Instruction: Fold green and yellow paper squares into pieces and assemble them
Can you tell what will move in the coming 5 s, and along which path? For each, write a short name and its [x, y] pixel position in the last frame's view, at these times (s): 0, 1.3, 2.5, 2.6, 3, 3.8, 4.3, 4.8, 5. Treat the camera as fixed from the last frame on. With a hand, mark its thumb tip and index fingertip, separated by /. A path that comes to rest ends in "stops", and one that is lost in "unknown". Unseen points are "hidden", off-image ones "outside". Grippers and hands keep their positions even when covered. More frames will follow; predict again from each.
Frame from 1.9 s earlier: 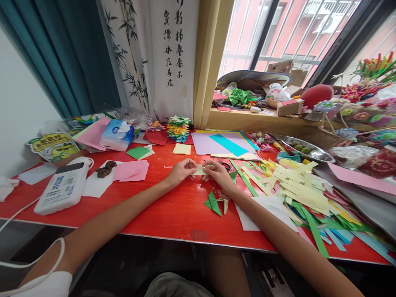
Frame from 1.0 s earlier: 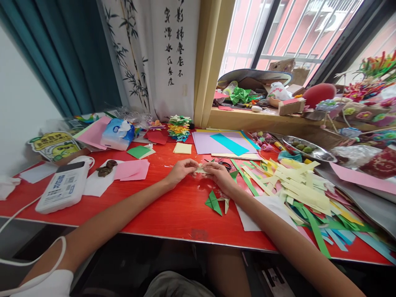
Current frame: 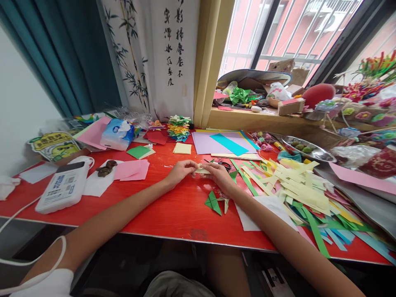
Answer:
left hand: [198, 169]/[198, 169] [199, 170]/[198, 169] [200, 170]/[201, 159] [200, 170]/[201, 159] [200, 171]/[199, 166] [202, 172]/[205, 162] [203, 174]/[208, 164] [199, 167]/[200, 164] [198, 164]/[197, 164]
right hand: [204, 166]/[201, 167] [202, 169]/[202, 169] [203, 166]/[202, 168] [202, 167]/[201, 170] [201, 168]/[202, 171] [202, 168]/[202, 175] [205, 168]/[208, 179] [203, 166]/[202, 170] [198, 175]/[200, 171]

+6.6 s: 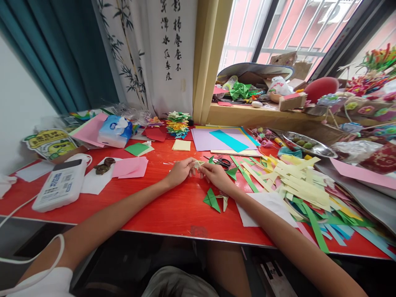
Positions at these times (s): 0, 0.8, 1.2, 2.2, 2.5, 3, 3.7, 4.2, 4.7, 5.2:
green folded paper piece: [212, 200] [212, 200] [212, 200] [212, 200] [212, 200] [212, 200] [208, 187] [206, 167] [203, 169] [197, 162]
green folded paper piece: [231, 172] [231, 172] [231, 172] [231, 172] [231, 172] [231, 172] [227, 176] [212, 166] hidden hidden
left hand: [196, 162]/[199, 168] [198, 164]/[198, 169] [196, 161]/[195, 169] [196, 162]/[196, 168] [193, 160]/[197, 162] [190, 156]/[194, 159] [210, 190]/[210, 189] [205, 175]/[209, 175] [202, 172]/[206, 171] [193, 162]/[197, 159]
right hand: [201, 167]/[201, 176] [201, 171]/[202, 180] [199, 170]/[200, 179] [200, 168]/[202, 176] [206, 162]/[203, 168] [229, 153]/[230, 159] [228, 169]/[227, 173] [212, 172]/[208, 172] [205, 167]/[201, 171] [204, 165]/[204, 162]

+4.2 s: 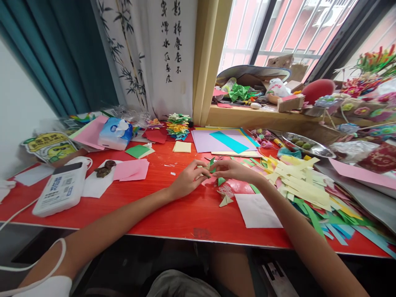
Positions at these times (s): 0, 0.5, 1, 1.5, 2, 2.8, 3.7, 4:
pale yellow folded paper piece: [199, 174] [199, 174] [199, 174] [200, 173] [202, 171] [204, 168] stops
green folded paper piece: [207, 169] [204, 171] [198, 164] [195, 165] [201, 171] [192, 164] [192, 162] [196, 164]
left hand: [207, 177]/[210, 177] [204, 174]/[208, 172] [195, 164]/[198, 161] [195, 163]/[198, 161] [202, 169]/[206, 170] [197, 166]/[198, 164] [196, 163]/[197, 159] [200, 167]/[202, 164]
right hand: [214, 174]/[210, 173] [206, 169]/[202, 172] [205, 166]/[205, 163] [198, 184]/[193, 175] [206, 175]/[202, 176] [206, 172]/[202, 166] [207, 167]/[204, 163] [208, 165]/[204, 167]

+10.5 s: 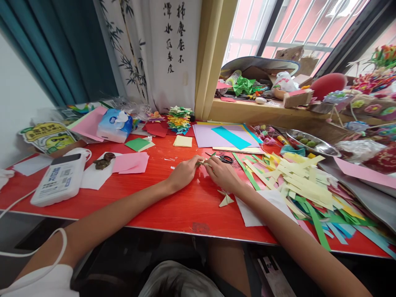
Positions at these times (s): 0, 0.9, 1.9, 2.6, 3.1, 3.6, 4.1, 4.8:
right hand: [207, 165]/[206, 166] [207, 165]/[209, 169] [207, 167]/[207, 166] [207, 164]/[207, 163] [208, 161]/[206, 163] [211, 158]/[206, 165] [207, 163]/[204, 165] [207, 164]/[204, 165]

